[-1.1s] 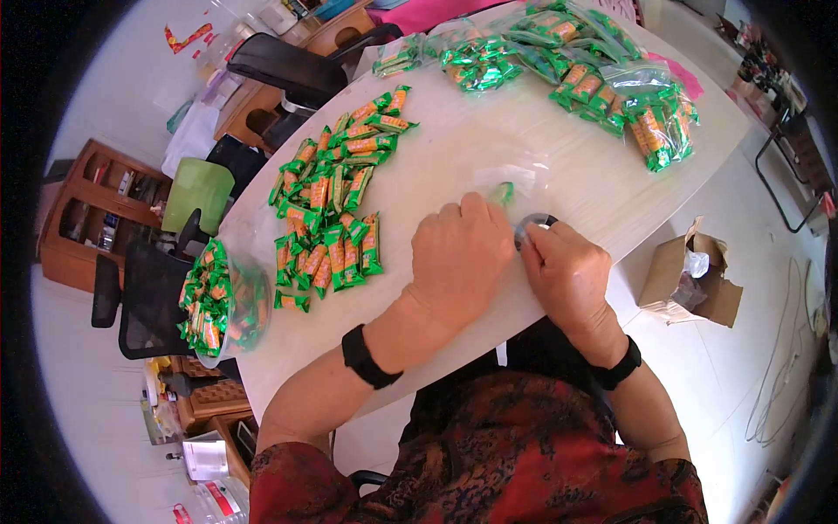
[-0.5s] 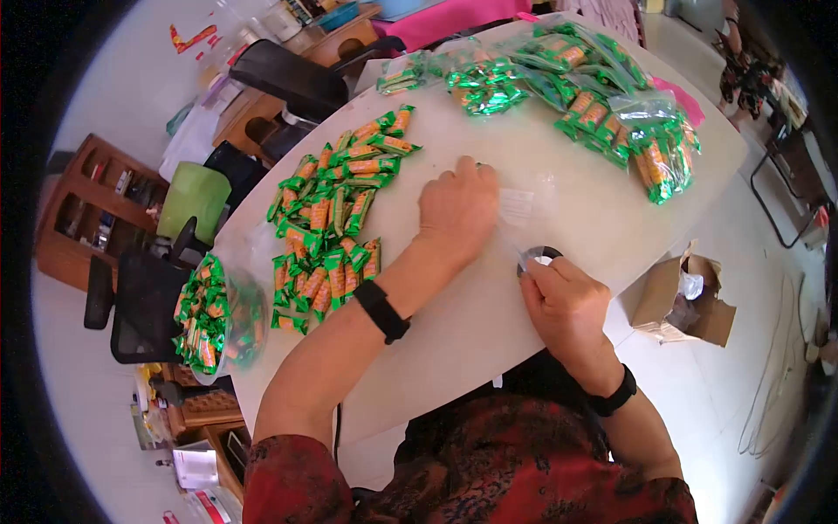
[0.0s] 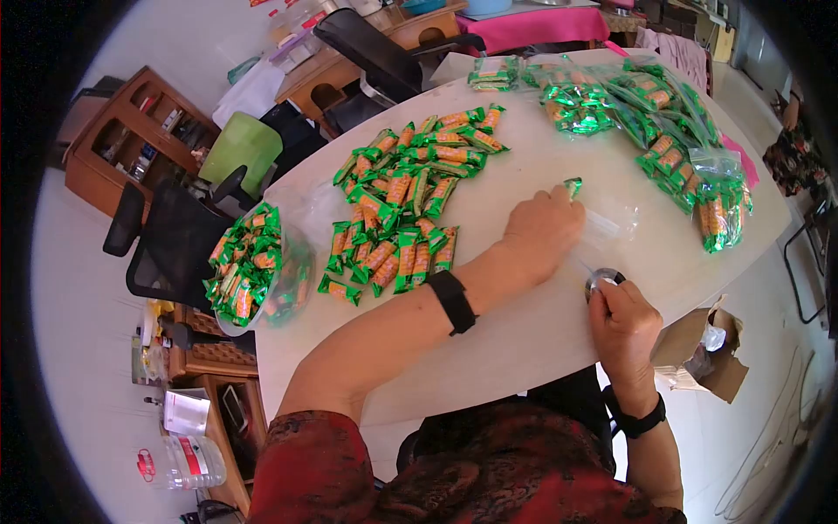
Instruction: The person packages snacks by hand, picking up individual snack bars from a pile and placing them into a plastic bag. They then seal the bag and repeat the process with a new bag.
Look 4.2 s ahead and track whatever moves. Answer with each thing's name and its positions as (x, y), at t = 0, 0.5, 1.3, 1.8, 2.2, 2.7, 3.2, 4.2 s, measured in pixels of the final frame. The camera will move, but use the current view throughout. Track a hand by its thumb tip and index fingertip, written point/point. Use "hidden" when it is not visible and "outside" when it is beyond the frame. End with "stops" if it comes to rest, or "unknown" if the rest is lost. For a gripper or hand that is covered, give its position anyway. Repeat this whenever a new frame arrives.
green and orange snack bar: hidden hidden (569, 279) (579, 249) (585, 228) (605, 210) (579, 211) (579, 211)
left hand: (553, 230)/(562, 218) (437, 205)/(436, 192) (543, 297)/(542, 277) (575, 281)/(610, 239) (564, 264)/(568, 262) (583, 238)/(599, 232) (509, 224)/(521, 184) (434, 196)/(443, 180)

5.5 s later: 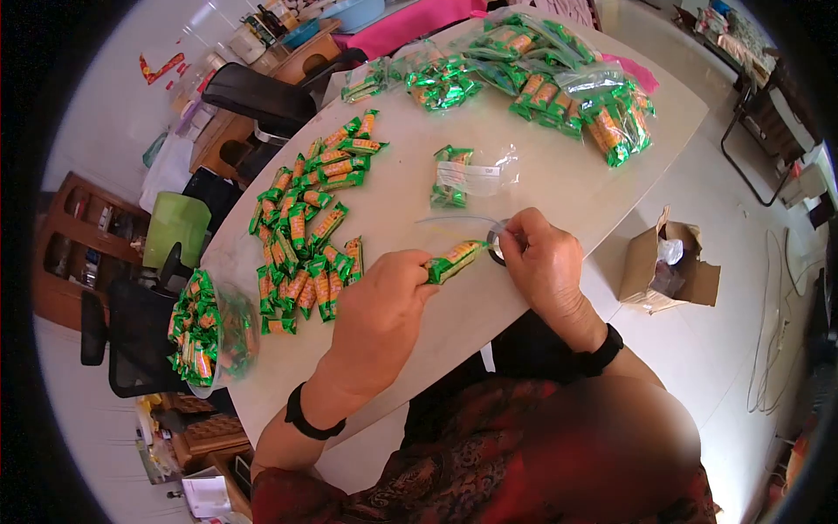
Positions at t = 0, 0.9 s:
left hand: (438, 292)/(434, 275) (465, 189)/(463, 188)

